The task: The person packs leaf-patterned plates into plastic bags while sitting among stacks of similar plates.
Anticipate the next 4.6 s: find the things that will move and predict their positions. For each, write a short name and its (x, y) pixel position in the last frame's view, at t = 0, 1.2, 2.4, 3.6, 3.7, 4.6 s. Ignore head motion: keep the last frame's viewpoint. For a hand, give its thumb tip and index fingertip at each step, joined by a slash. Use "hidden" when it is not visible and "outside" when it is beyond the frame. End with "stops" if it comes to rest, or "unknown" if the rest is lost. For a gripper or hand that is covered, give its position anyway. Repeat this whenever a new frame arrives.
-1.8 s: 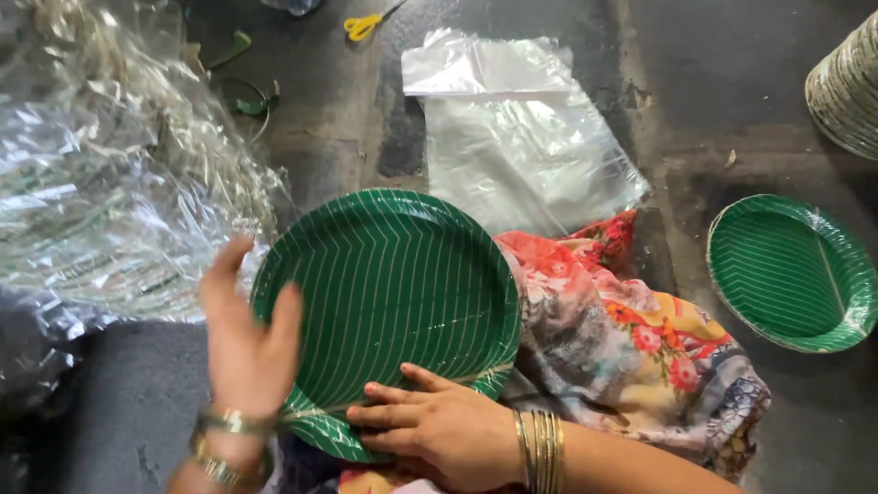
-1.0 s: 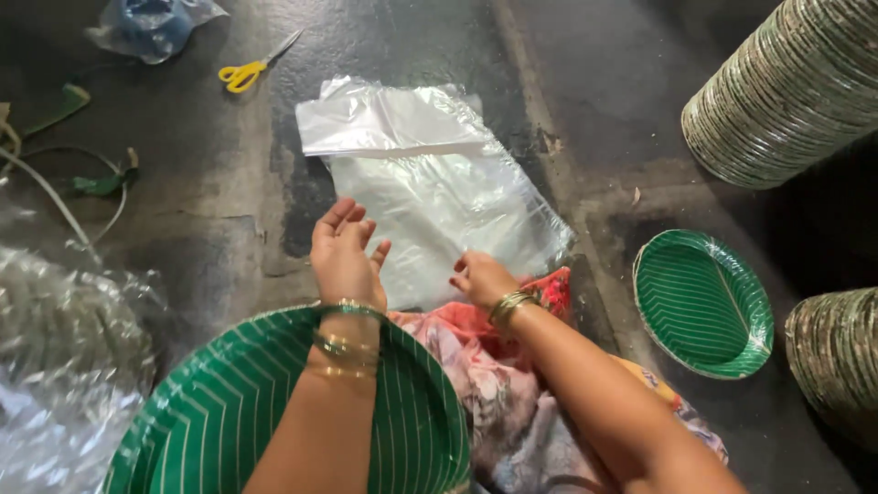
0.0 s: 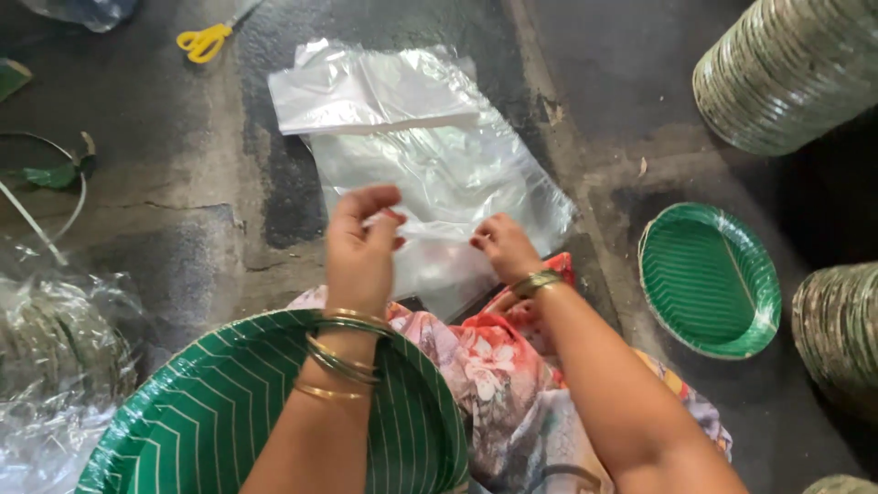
clear plastic bag: (442, 226) (464, 239) (468, 284) (548, 206) (581, 212) (283, 257)
left hand: (387, 215)/(386, 193) (481, 256)/(416, 174) (490, 277)/(459, 269) (342, 178)/(348, 166) (313, 155)/(333, 168) (118, 258)/(197, 179)
right hand: (475, 241)/(478, 239) (538, 224)/(527, 234) (496, 268)/(493, 232) (657, 207)/(666, 147) (685, 213)/(726, 141) (441, 264)/(414, 215)

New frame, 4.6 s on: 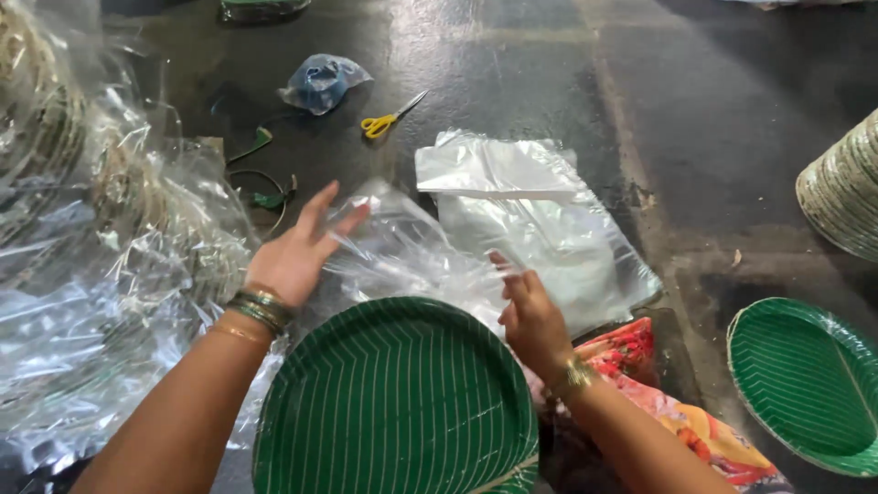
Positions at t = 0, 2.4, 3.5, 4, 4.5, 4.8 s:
small bunch of green leaf-patterned plates: hidden hidden outside outside outside (813, 456)
left hand: (306, 251)/(366, 208) (94, 348)/outside (528, 383)/(538, 375) unknown

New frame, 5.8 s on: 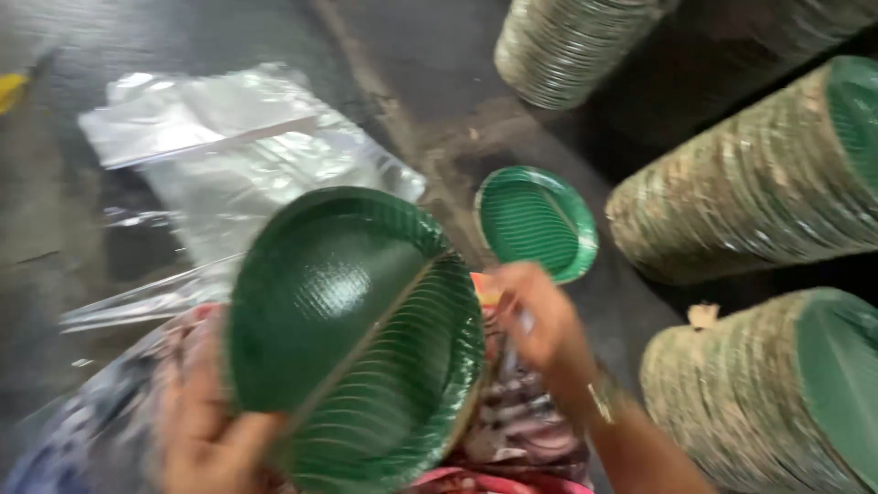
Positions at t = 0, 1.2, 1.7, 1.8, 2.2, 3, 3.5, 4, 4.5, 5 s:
small bunch of green leaf-patterned plates: (357, 340) hidden hidden hidden (341, 333) (450, 347) (473, 353) (457, 346) (193, 485) (151, 488)
few green leaf-patterned plates: (536, 225) hidden hidden hidden (350, 344) hidden hidden hidden hidden hidden
small bunch of green leaf-patterned plates: (859, 121) (859, 121) outside outside (864, 89) hidden hidden hidden hidden hidden
clear plastic bag: (254, 199) (254, 199) (254, 199) (254, 199) (254, 199) (254, 199) (254, 199) (254, 199) (254, 199) (283, 216)
right hand: (500, 320)/(489, 287) (602, 310)/(602, 274) (830, 182)/(852, 163) (848, 172)/(862, 160) outside (484, 431)/(494, 401) (501, 420)/(508, 375) (472, 421)/(489, 375) (380, 397)/(378, 330) (303, 275)/(316, 249)

